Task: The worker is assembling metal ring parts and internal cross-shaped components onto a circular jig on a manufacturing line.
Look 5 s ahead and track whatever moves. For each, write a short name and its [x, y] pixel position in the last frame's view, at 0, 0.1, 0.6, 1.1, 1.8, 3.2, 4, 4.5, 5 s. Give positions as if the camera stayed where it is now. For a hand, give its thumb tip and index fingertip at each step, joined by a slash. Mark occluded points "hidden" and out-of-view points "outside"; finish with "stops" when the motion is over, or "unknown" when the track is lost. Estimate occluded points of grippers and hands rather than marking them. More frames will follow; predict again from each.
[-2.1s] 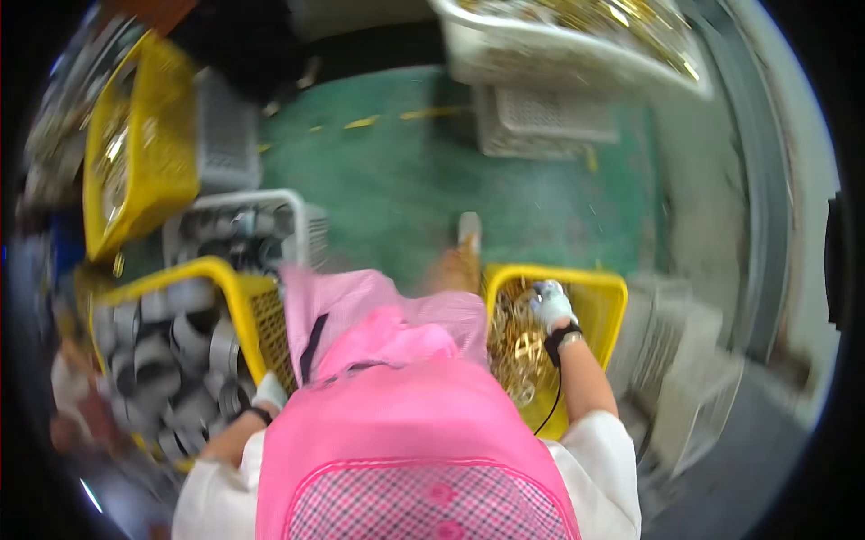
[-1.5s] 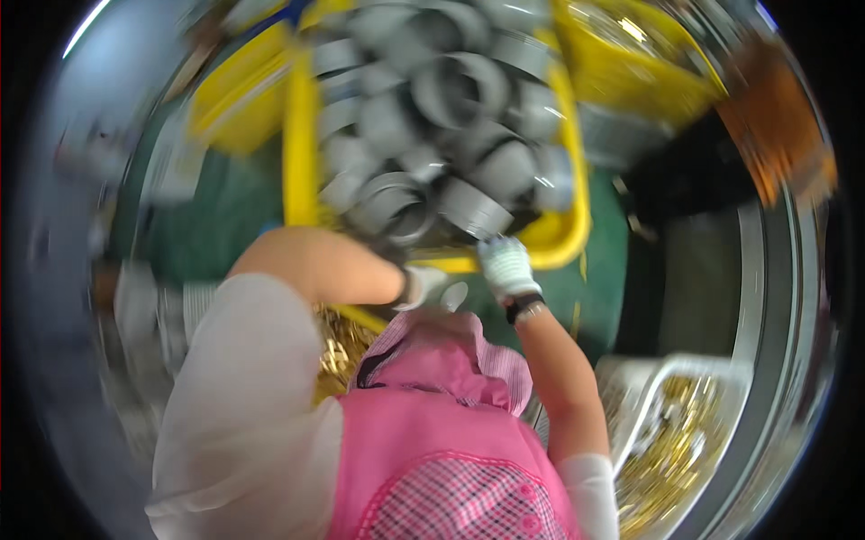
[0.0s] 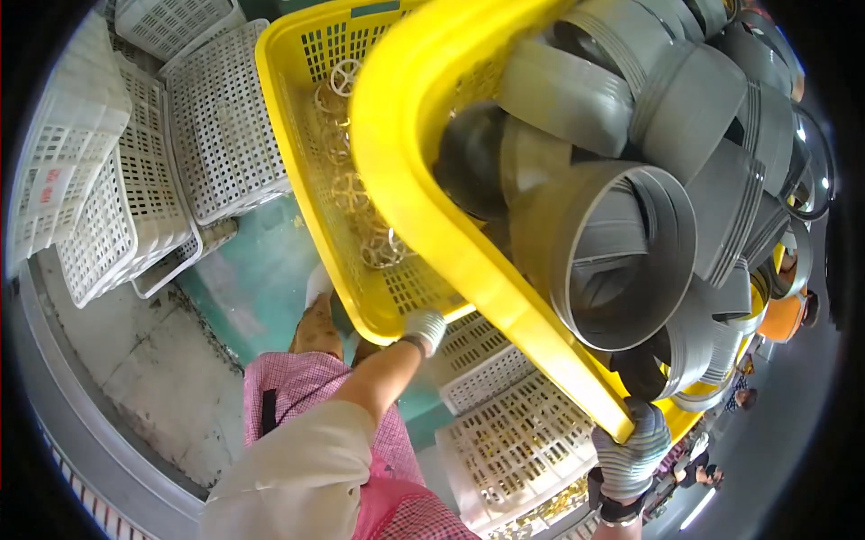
yellow crate of grey rings: [608, 202] [557, 181] [530, 217] [546, 361] outside stops
yellow crate of gold jigs: [358, 182] [322, 221] [339, 187] [408, 77] hidden hidden hidden hidden hidden
grey ring: hidden hidden hidden hidden [505, 505] outside outside outside outside
round metal cross-spoked jig: hidden hidden hidden hidden [520, 524] outside outside outside outside
left hand: [433, 325]/[435, 320] [441, 339]/[443, 333] [223, 306]/[271, 288] [269, 334]/[277, 315] [483, 509]/[532, 497] outside outside outside outside
right hand: [593, 426]/[629, 406] [559, 430]/[594, 406] [425, 446]/[443, 429] [383, 467]/[389, 461] [488, 531]/[513, 527] outside outside outside outside

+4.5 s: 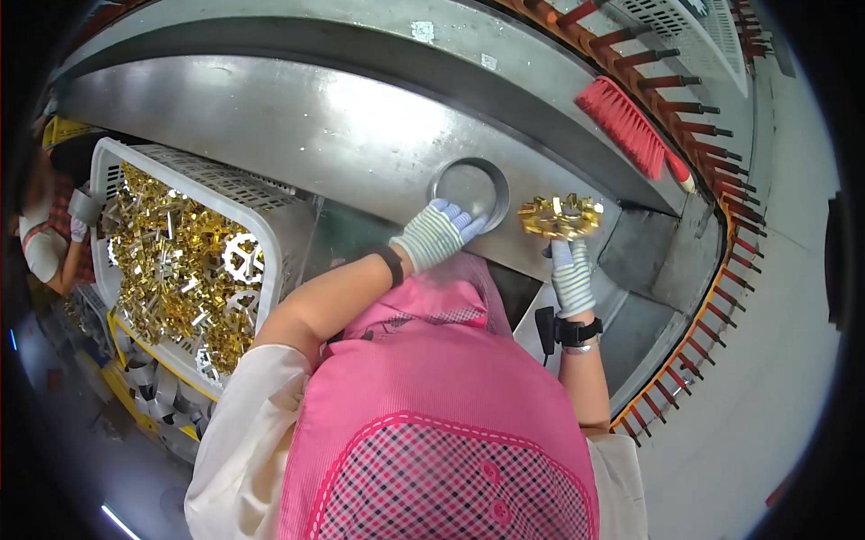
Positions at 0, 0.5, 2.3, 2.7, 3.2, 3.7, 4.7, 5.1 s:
grey ring: [469, 196] [456, 198] [458, 198] [456, 196] [456, 197] [438, 180] [692, 8] outside
round metal cross-spoked jig: [560, 216] [476, 212] [459, 204] [455, 201] [458, 202] [450, 186] [667, 13] hidden
left hand: [459, 238]/[477, 228] [427, 207]/[424, 182] [460, 213]/[467, 200] [438, 200]/[432, 168] [430, 183]/[433, 167] [432, 195]/[405, 169] [290, 302]/[245, 265] [233, 348]/[200, 338]
right hand: [557, 232]/[553, 229] [479, 219]/[485, 216] [492, 197]/[487, 196] [504, 190]/[495, 181] [495, 176]/[481, 172] [454, 200]/[459, 190] [631, 40]/[638, 38] outside

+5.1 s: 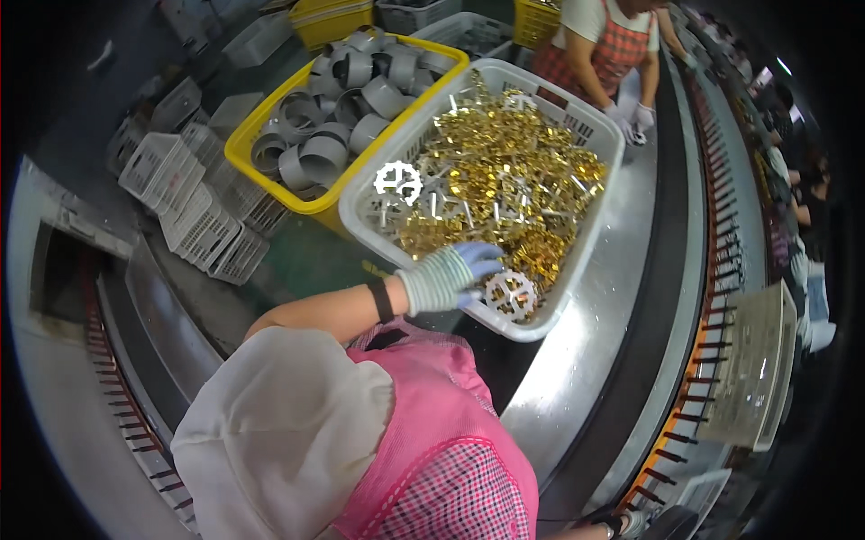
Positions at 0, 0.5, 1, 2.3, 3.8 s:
grey ring: hidden [379, 138] [376, 120] [483, 438] [495, 440]
round metal cross-spoked jig: hidden hidden [450, 245] [479, 500] [501, 442]
left hand: [477, 293]/[500, 264] [380, 136]/[366, 130] [352, 95]/[364, 107] [519, 417]/[506, 415] [484, 440]/[528, 427]
right hand: [636, 513]/[641, 521] [536, 285]/[554, 274] [458, 269]/[461, 240] [463, 489]/[470, 498] [470, 437]/[491, 444]

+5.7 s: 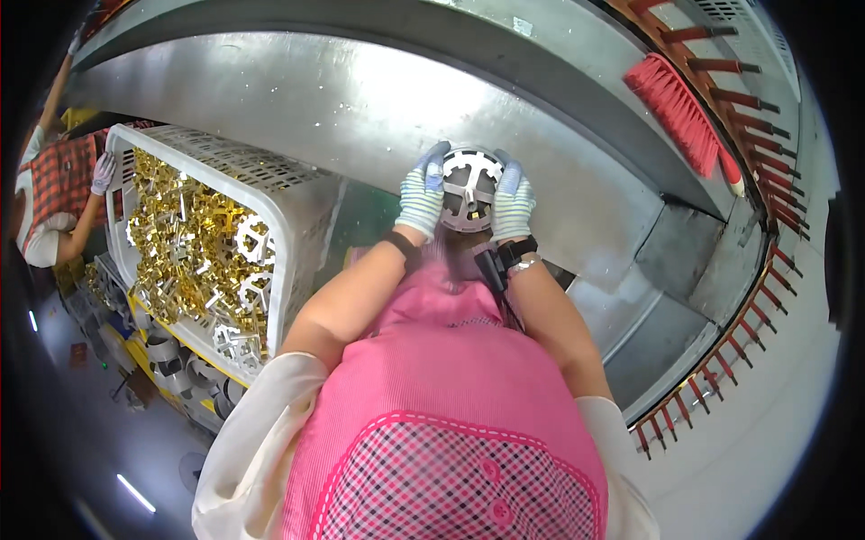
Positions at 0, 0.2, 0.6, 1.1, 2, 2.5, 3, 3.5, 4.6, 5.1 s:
grey ring: [469, 186] [470, 185] [466, 191] [429, 142] [466, 356] [828, 225] [807, 134] hidden hidden hidden
round metal cross-spoked jig: [469, 189] [472, 188] [469, 189] [450, 180] [736, 178] [810, 194] hidden hidden hidden hidden
grey ring: hidden hidden hidden hidden hidden hidden [224, 426] [206, 382] [438, 344] [492, 295]
round metal cross-spoked jig: hidden hidden hidden hidden hidden hidden hidden hidden [554, 343] [516, 313]
left hand: [437, 154]/[446, 147] [441, 150]/[450, 144] [421, 182]/[412, 169] [414, 220]/[345, 134] [467, 445]/[516, 361] [352, 387]/[281, 297] [271, 375]/[252, 344] [212, 362]/[205, 371] [392, 254]/[410, 247] [448, 236]/[448, 216]
right hand: [511, 161]/[495, 156] [514, 158]/[498, 153] [462, 200]/[477, 177] [472, 205]/[475, 181] [489, 296]/[488, 273] [809, 176]/[797, 142] [743, 75]/[749, 69] [249, 299]/[225, 282] [572, 346]/[570, 335] [513, 321]/[520, 315]

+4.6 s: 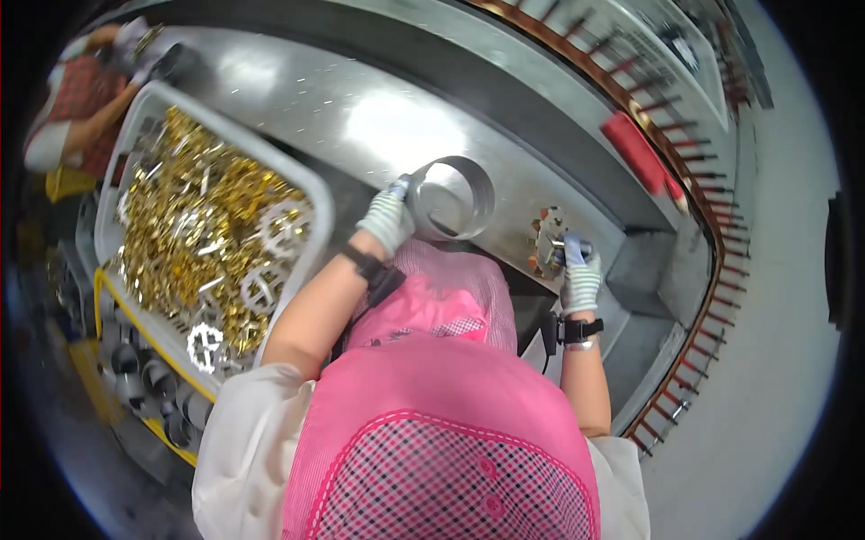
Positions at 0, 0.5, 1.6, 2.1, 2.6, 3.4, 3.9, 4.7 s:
grey ring: [450, 198] [483, 198] [487, 199] [492, 199] [490, 207] [483, 206] [479, 162] [723, 187]
round metal cross-spoked jig: [549, 243] [507, 219] [485, 208] [484, 217] [480, 224] [476, 218] [485, 194] [687, 177]
left hand: [399, 174]/[411, 176] [438, 182]/[435, 177] [457, 193]/[459, 186] [460, 192]/[462, 187] [465, 192]/[465, 188] [448, 185]/[445, 179] [465, 211]/[434, 153] [467, 223]/[484, 142]
right hand: [564, 231]/[560, 234] [506, 227]/[510, 220] [476, 218]/[480, 210] [477, 223]/[479, 211] [508, 204]/[497, 201] [501, 213]/[510, 202] [481, 225]/[481, 211] [658, 154]/[641, 155]

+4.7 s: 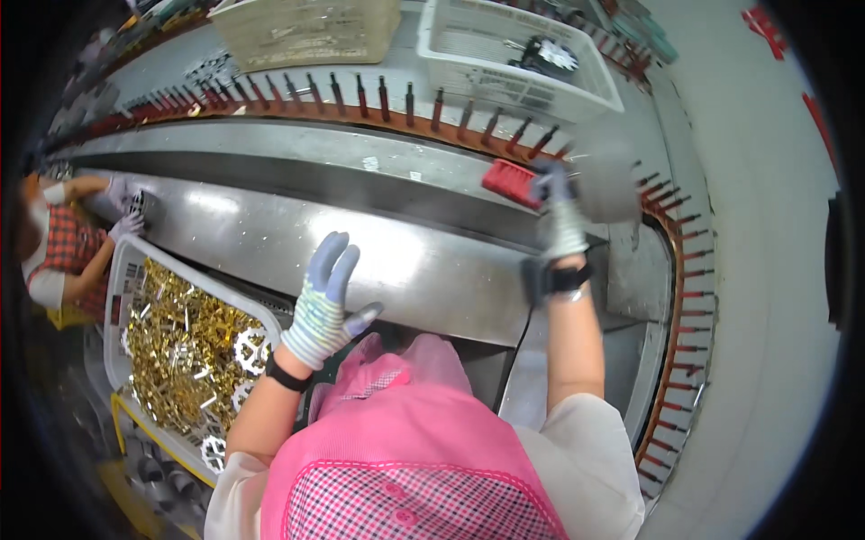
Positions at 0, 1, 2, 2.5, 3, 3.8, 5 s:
grey ring: hidden [231, 520] [256, 368] [405, 285] [413, 306] [408, 302] [418, 311]
round metal cross-spoked jig: hidden hidden [348, 315] [506, 325] [467, 308] [412, 299] [417, 310]
left hand: [375, 311]/[353, 251] [247, 517]/[219, 519] [234, 386]/[228, 358] [385, 291]/[399, 294] [389, 294]/[376, 295] [394, 291]/[395, 279] [399, 293]/[404, 285]
right hand: [536, 173]/[524, 180] [288, 253]/[285, 233] [358, 322]/[365, 311] [515, 327]/[516, 325] [468, 316]/[472, 309] [412, 311]/[412, 303] [411, 316]/[431, 280]

